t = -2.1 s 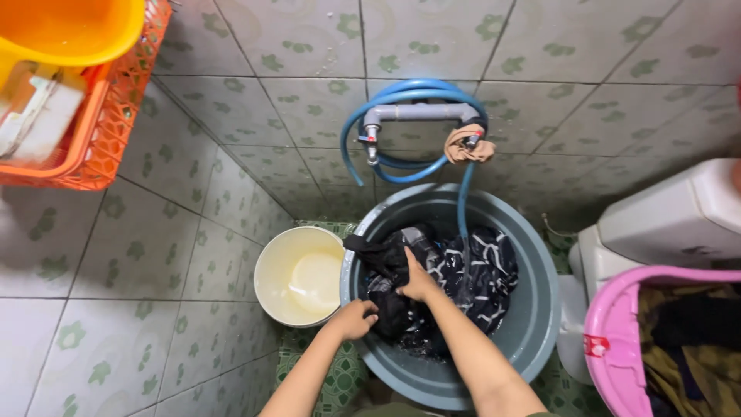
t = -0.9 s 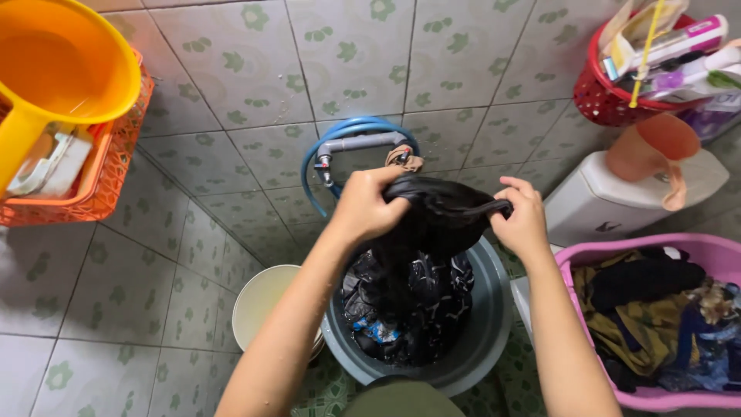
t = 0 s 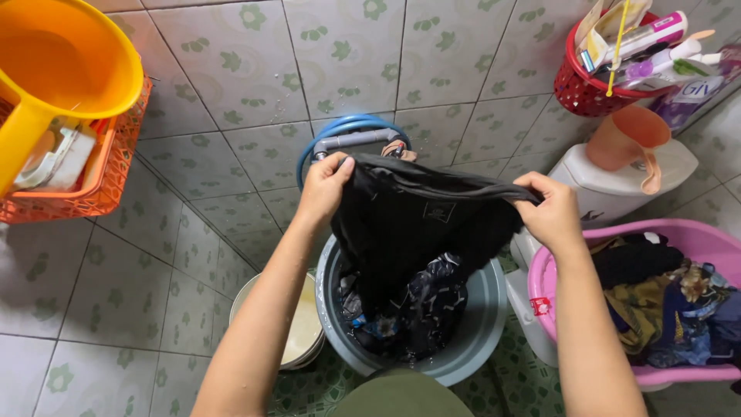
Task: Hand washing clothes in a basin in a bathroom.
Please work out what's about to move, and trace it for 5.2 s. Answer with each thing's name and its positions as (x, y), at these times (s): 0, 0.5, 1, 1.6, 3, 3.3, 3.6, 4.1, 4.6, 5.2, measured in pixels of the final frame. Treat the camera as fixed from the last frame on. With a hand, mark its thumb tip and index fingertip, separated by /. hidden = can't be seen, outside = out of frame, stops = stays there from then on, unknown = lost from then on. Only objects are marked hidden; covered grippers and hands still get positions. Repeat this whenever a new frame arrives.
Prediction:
black garment: (417, 226) (425, 249) (426, 254) (435, 255) (396, 290) (389, 293) (399, 274) (405, 282) (414, 257) (422, 259)
left hand: (354, 163)/(359, 172) (363, 251)/(400, 223) (365, 211)/(369, 213) (338, 203)/(336, 195) (368, 315)/(368, 317) (374, 326)/(374, 327) (409, 313)/(393, 288) (408, 250)/(417, 263) (381, 259)/(380, 251) (395, 238)/(408, 253)
right hand: (510, 194)/(515, 191) (479, 199)/(485, 183) (500, 210)/(502, 200) (497, 200)/(503, 188) (396, 332)/(404, 341) (411, 305)/(408, 310) (428, 262)/(421, 272) (409, 294)/(421, 258) (457, 226)/(448, 214) (462, 229)/(466, 206)

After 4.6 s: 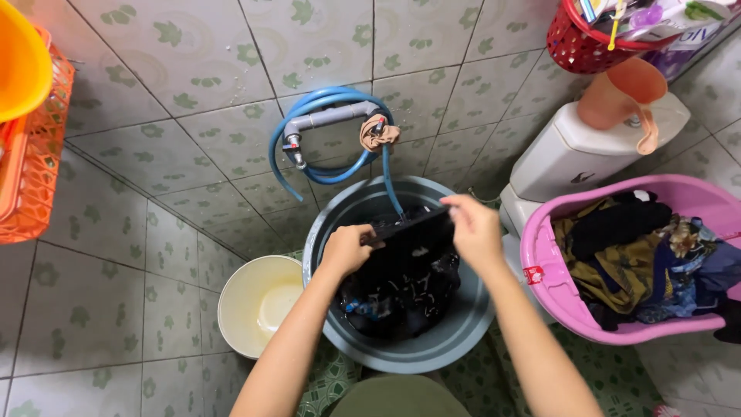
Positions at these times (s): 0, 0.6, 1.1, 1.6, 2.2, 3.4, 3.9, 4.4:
black garment: (408, 247) (417, 252) (380, 251) (395, 224) (412, 204) (398, 273) (388, 252) (395, 267)
bunch of wet dark patterned clothes: (399, 299) (399, 299) (399, 299) (399, 299) (399, 299) (399, 299) (398, 266) (398, 290)
left hand: (371, 248)/(369, 239) (386, 229)/(401, 244) (372, 237)/(370, 215) (258, 195)/(262, 190) (231, 110)/(254, 99) (336, 302)/(346, 287) (398, 279)/(394, 235) (392, 278)/(390, 237)
right hand: (453, 213)/(443, 200) (460, 217)/(464, 192) (428, 252)/(422, 243) (568, 220)/(567, 213) (673, 97)/(667, 101) (463, 270)/(457, 261) (399, 278)/(404, 236) (399, 279)/(402, 246)

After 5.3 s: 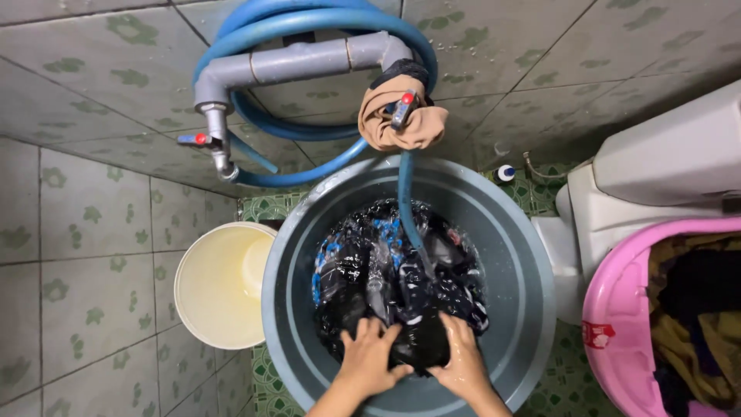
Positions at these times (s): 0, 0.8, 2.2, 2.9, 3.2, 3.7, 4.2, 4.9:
black garment: (417, 338) hidden (395, 276) (391, 256) (397, 262) (388, 288) (388, 271) (387, 259)
left hand: (404, 374)/(397, 329) (383, 322)/(395, 285) (387, 361)/(383, 333) (397, 285)/(394, 277) (391, 287)/(396, 259) (386, 355)/(381, 340) (406, 321)/(390, 271) (395, 291)/(378, 288)
right hand: (422, 365)/(442, 311) (417, 323)/(419, 286) (410, 337)/(429, 308) (414, 275)/(438, 266) (422, 282)/(429, 277) (424, 358)/(421, 342) (411, 312)/(410, 275) (415, 287)/(421, 267)

